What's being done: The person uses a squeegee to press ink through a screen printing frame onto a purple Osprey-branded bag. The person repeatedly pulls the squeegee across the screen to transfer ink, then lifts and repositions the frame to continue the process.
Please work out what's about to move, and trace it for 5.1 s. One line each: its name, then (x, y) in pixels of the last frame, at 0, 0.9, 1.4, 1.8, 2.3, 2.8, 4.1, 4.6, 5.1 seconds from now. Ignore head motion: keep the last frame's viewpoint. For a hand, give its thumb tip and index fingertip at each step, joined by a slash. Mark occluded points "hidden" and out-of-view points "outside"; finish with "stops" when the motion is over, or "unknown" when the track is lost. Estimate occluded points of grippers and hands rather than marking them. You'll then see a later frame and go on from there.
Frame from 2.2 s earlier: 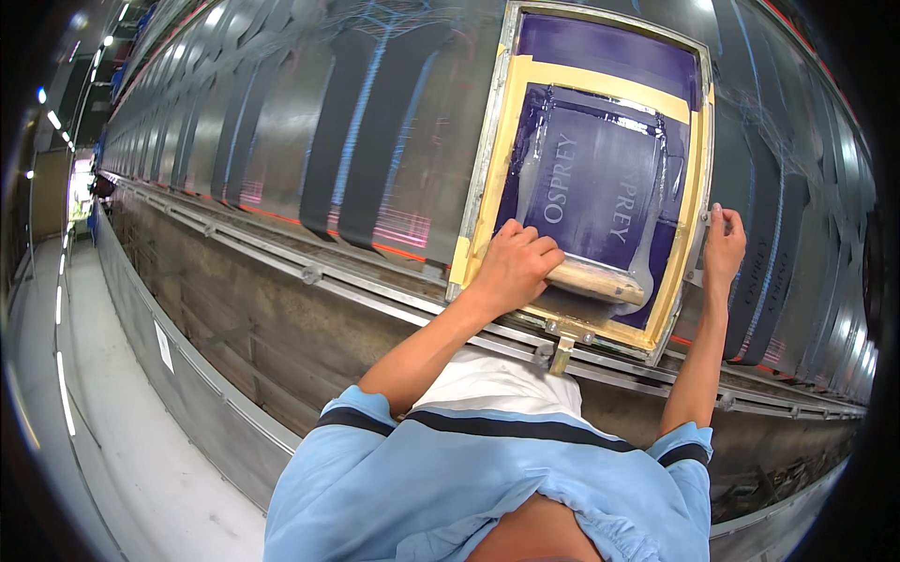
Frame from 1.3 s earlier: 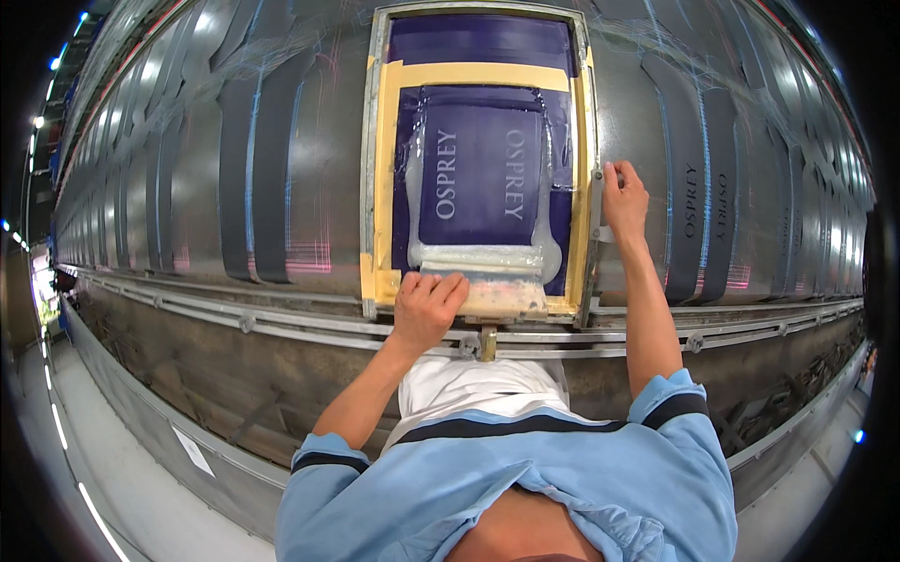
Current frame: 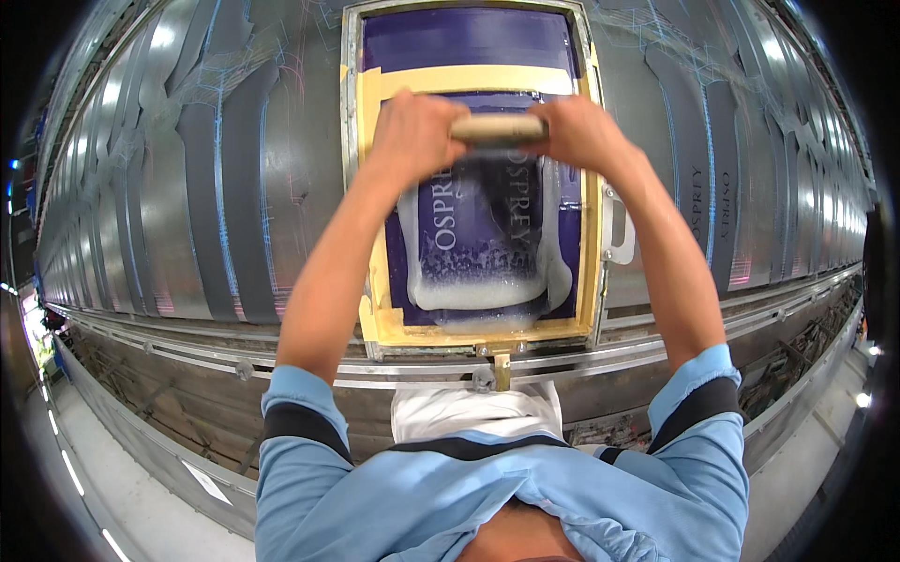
purple screen printing frame: (478, 180) (478, 180) (478, 180) (480, 173) (252, 208) (260, 199) (225, 204) stops
wooden-handled squeegee: (496, 132) (487, 94) (492, 299) (504, 297) (262, 306) (250, 308) (236, 144) (255, 277) (245, 157)
left hand: (461, 151)/(462, 125) (458, 116)/(455, 85) (454, 309)/(470, 285) (452, 310)/(465, 289) (244, 314)/(242, 300) (232, 308)/(237, 296) (222, 166)/(217, 152) (239, 282)/(232, 270) (233, 178)/(225, 168)
right hand: (529, 153)/(536, 134) (520, 118)/(527, 99) (527, 302)/(532, 271) (630, 166)/(626, 175) (357, 182)/(368, 186) (353, 185)/(370, 187) (260, 155)/(267, 134) (278, 275)/(273, 263) (266, 170)/(270, 148)

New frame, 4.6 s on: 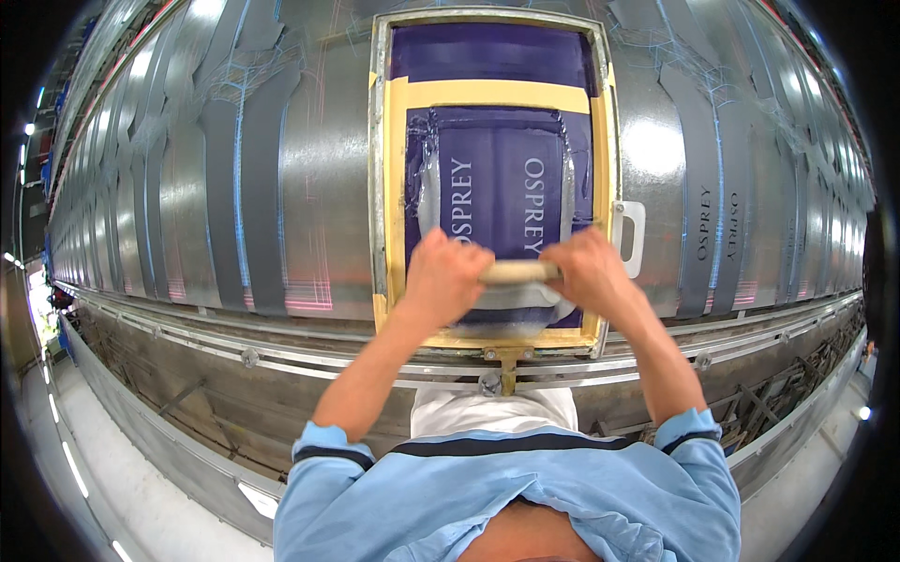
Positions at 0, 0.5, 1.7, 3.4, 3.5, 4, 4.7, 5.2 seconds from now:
purple screen printing frame: (495, 180) (495, 180) (277, 194) (278, 208) (278, 208) (278, 208) (278, 208) (295, 209)
wooden-handled squeegee: (515, 275) (520, 136) (297, 290) (293, 151) (296, 137) (302, 227) (304, 240) (310, 308)
left hand: (480, 280)/(482, 264) (495, 153)/(485, 139) (275, 297)/(276, 288) (273, 176)/(266, 164) (276, 163)/(268, 152) (277, 239)/(269, 230) (278, 249)/(273, 240) (286, 311)/(285, 297)
right hand: (547, 276)/(547, 261) (547, 159)/(552, 137) (402, 171)/(416, 175) (323, 169)/(331, 147) (323, 155)/(330, 136) (330, 240)/(334, 221) (332, 253)/(330, 232) (431, 180)/(451, 184)

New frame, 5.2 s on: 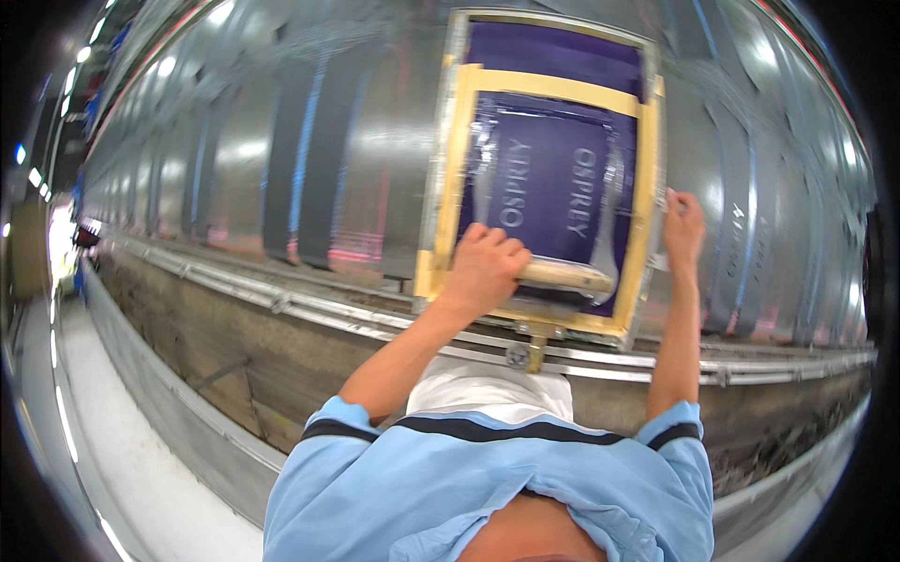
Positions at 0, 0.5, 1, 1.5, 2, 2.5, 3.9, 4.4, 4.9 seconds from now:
purple screen printing frame: (548, 174) (329, 156) (338, 156) (316, 151) (316, 151) (316, 151) (323, 157) (242, 154) (229, 166)
wooden-handled squeegee: (551, 275) (320, 240) (300, 265) (311, 120) (308, 241) (333, 129) (316, 238) (229, 221) (207, 250)
left hand: (508, 277)/(522, 260) (303, 246)/(306, 233) (284, 264)/(292, 253) (299, 130)/(297, 119) (288, 238)/(292, 226) (312, 148)/(309, 134) (294, 240)/(296, 226) (221, 225)/(220, 215) (198, 254)/(201, 245)
right hand: (670, 188)/(673, 196) (443, 151)/(454, 158) (421, 152)/(430, 161) (323, 120)/(341, 98) (335, 248)/(332, 228) (353, 144)/(361, 124) (426, 145)/(446, 148) (300, 148)/(311, 148) (265, 157)/(273, 158)

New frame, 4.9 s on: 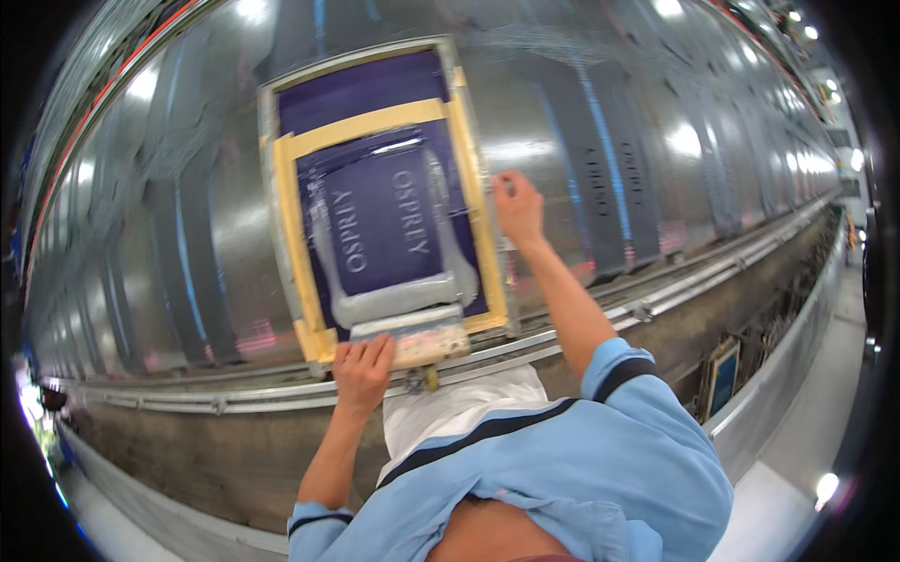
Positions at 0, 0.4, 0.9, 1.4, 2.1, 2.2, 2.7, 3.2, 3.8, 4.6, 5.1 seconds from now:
purple screen printing frame: (377, 208) (376, 199) (376, 199) (376, 199) (376, 199) (376, 199) (376, 199) (378, 198) (192, 266) (188, 259) (188, 259)
wooden-handled squeegee: (405, 341) (384, 178) (385, 176) (385, 147) (398, 208) (388, 150) (403, 247) (412, 291) (218, 353) (185, 227) (219, 326)
left hand: (381, 357)/(388, 340) (351, 203)/(356, 184) (365, 199)/(361, 185) (365, 175)/(353, 158) (372, 226)/(364, 213) (365, 175)/(355, 159) (378, 263)/(372, 247) (377, 306)/(379, 287) (209, 366)/(206, 353) (178, 238)/(174, 227) (205, 328)/(200, 316)
right hand: (497, 176)/(502, 177) (453, 161)/(458, 144) (418, 188)/(417, 170) (415, 163)/(420, 146) (428, 217)/(428, 198) (416, 165)/(420, 146) (435, 253)/(428, 231) (511, 158)/(517, 161) (269, 228)/(280, 228) (200, 231)/(205, 206) (243, 322)/(232, 306)

